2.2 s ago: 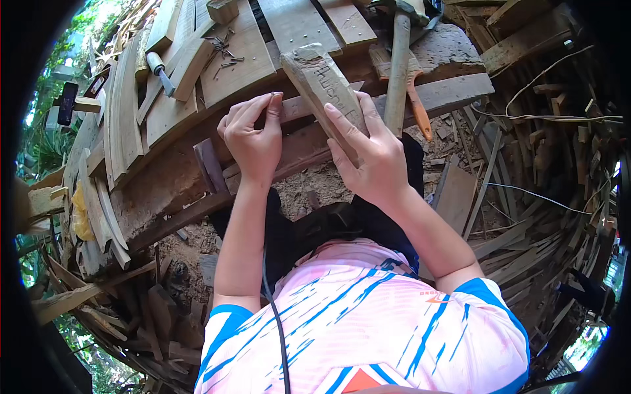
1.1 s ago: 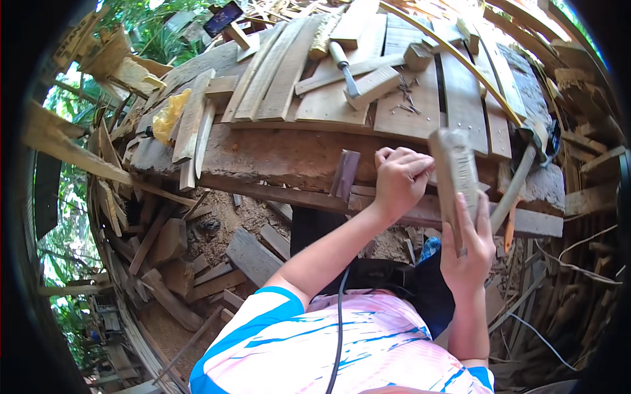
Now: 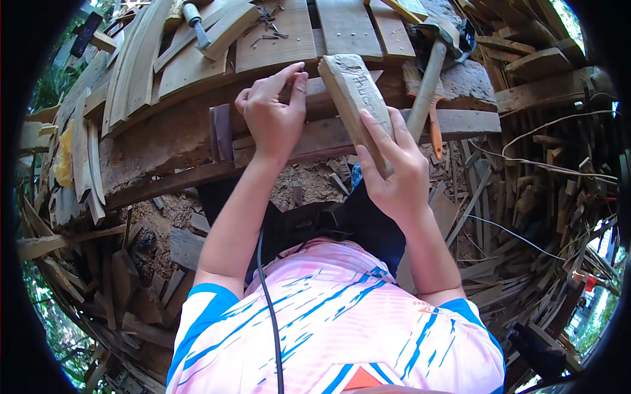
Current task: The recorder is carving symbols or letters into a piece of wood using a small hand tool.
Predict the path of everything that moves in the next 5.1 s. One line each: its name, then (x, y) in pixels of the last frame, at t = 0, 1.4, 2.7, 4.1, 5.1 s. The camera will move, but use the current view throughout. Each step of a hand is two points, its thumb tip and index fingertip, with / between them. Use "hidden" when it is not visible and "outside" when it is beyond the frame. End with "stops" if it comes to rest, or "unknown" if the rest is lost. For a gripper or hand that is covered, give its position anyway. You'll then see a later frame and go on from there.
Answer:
wooden block with handwritten letters: (359, 110) (365, 115) (366, 114) (403, 102) (400, 100)
small metal nail: (304, 69) hidden hidden (275, 87) (284, 84)
left hand: (305, 77)/(300, 72) (298, 80)/(305, 67) (289, 86)/(282, 83) (268, 93)/(271, 81) (281, 84)/(280, 73)
right hand: (362, 151)/(363, 113) (373, 158)/(387, 121) (374, 156)/(387, 119) (415, 132)/(419, 103) (414, 128)/(415, 98)

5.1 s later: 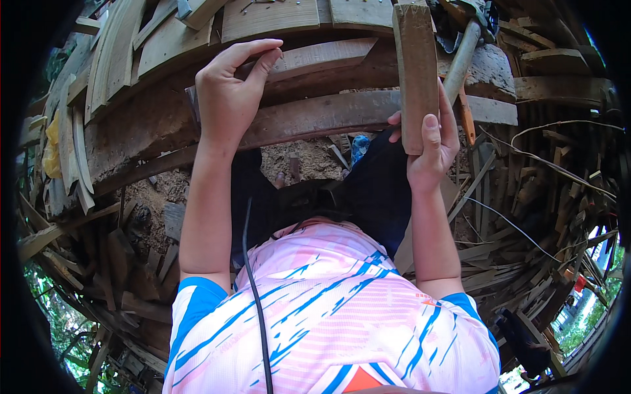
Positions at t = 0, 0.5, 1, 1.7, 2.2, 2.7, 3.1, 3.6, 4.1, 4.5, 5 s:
wooden block with handwritten letters: (417, 79) (417, 80) (416, 79) (389, 86) (333, 55) (319, 67) (348, 83) (343, 78) stops
small metal nail: (281, 53) (283, 52) (282, 50) (300, 52) (299, 54) (299, 52) (299, 50) (281, 48) stops
left hand: (278, 53)/(277, 40) (280, 52)/(277, 40) (281, 53)/(278, 41) (296, 58)/(274, 32) (300, 61)/(261, 41) (299, 58)/(262, 39) (298, 58)/(290, 48) (271, 45)/(268, 45) (280, 52)/(274, 48) (280, 54)/(275, 48) unknown
right hand: (432, 114)/(434, 79) (431, 116)/(434, 80) (429, 114)/(433, 80) (394, 133)/(414, 92) (343, 115)/(342, 64) (346, 111)/(334, 67) (363, 125)/(363, 87) (356, 127)/(363, 84) stops

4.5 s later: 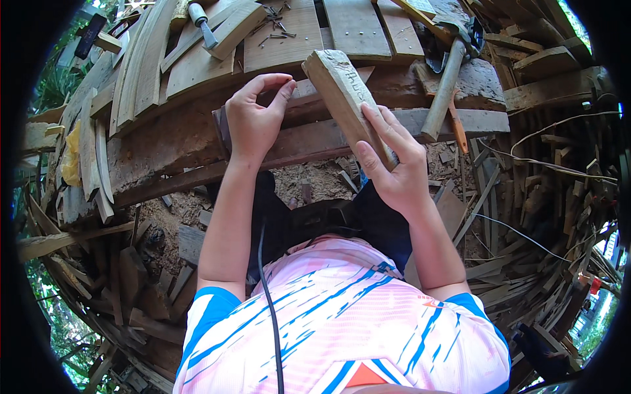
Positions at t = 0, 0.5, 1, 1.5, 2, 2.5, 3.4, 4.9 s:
wooden block with handwritten letters: (347, 104) (345, 105) (347, 104) (325, 109) (331, 97) (347, 97) (344, 100) hidden
small metal nail: (295, 81) (294, 81) (294, 81) (296, 84) (298, 87) (309, 85) stops
right hand: (358, 147)/(364, 107) (358, 147)/(364, 107) (358, 146)/(364, 106) (337, 155)/(332, 113) (344, 143)/(332, 105) (361, 137)/(360, 103) (355, 140)/(357, 91) unknown

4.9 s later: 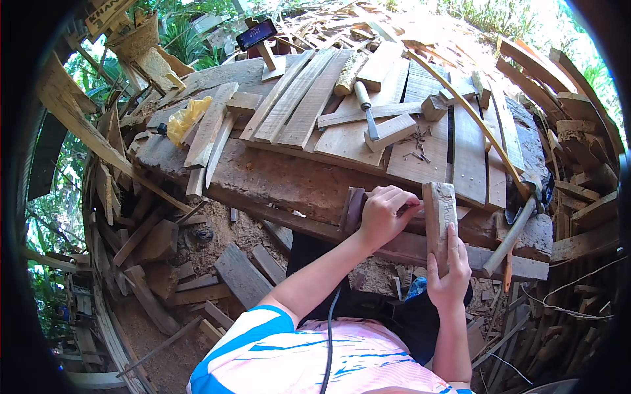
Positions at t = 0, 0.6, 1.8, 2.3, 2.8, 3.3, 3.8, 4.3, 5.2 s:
wooden block with handwritten letters: hidden (440, 226) (439, 225) (444, 229) (456, 225) stops
small metal nail: (421, 204) (421, 204) (420, 202) (416, 199) (411, 196) (412, 191) (419, 203) (419, 190) (423, 193)
left hand: (420, 208)/(414, 204) (420, 208)/(414, 204) (419, 206)/(414, 203) (416, 204)/(412, 200) (408, 196)/(399, 193) (408, 194)/(407, 185) (414, 201)/(415, 190) (415, 192)/(413, 185) (420, 196)/(418, 186)

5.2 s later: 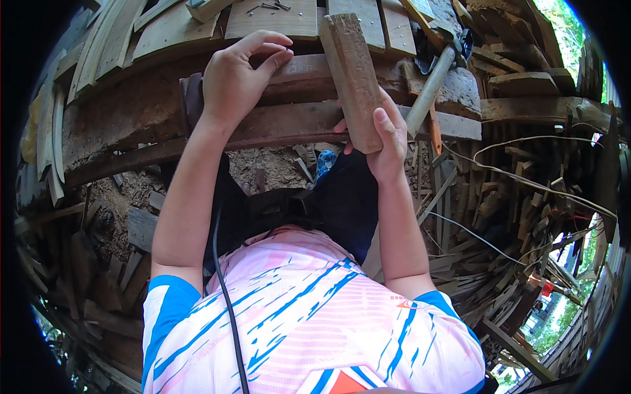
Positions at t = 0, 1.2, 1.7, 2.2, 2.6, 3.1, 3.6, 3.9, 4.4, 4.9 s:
wooden block with handwritten letters: (354, 83) (352, 87) (352, 87) (352, 87) (340, 86) (334, 84) (335, 83) (320, 83) (336, 82) (341, 86)
left hand: (287, 54)/(282, 43) (285, 47)/(288, 36) (281, 47)/(285, 36) (282, 48)/(284, 35) (285, 50)/(286, 31) (283, 50)/(283, 40) (285, 55)/(264, 26) (282, 57)/(260, 29) (290, 54)/(263, 26) (284, 53)/(283, 42)
right hand: (380, 107)/(363, 77) (380, 107)/(363, 73) (379, 107)/(363, 73) (377, 107)/(364, 73) (356, 111)/(361, 73) (343, 110)/(355, 71) (323, 123)/(359, 58) (319, 132)/(333, 69) (323, 121)/(344, 59) (337, 131)/(359, 82)

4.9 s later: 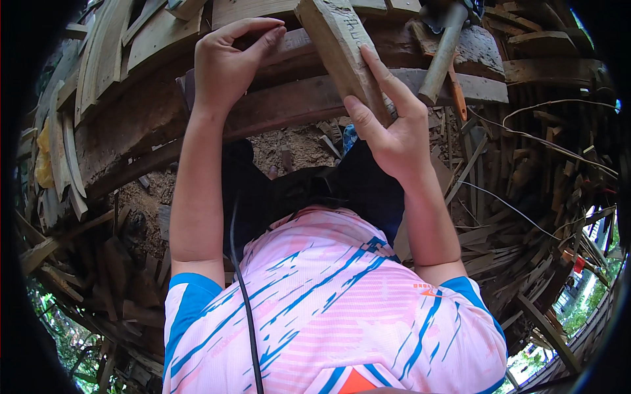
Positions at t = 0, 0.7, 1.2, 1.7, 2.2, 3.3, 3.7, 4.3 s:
wooden block with handwritten letters: (345, 57) (342, 62) (342, 60) (340, 60) (324, 61) (343, 62) stops
left hand: (280, 33)/(278, 23) (275, 32)/(276, 21) (277, 32)/(276, 22) (277, 33)/(276, 22) (278, 36)/(255, 1) (276, 34)/(259, 9) stops
right hand: (348, 105)/(364, 50) (344, 108)/(360, 51) (344, 108)/(360, 50) (343, 109)/(359, 50) (336, 112)/(350, 46) (348, 111)/(361, 56) stops

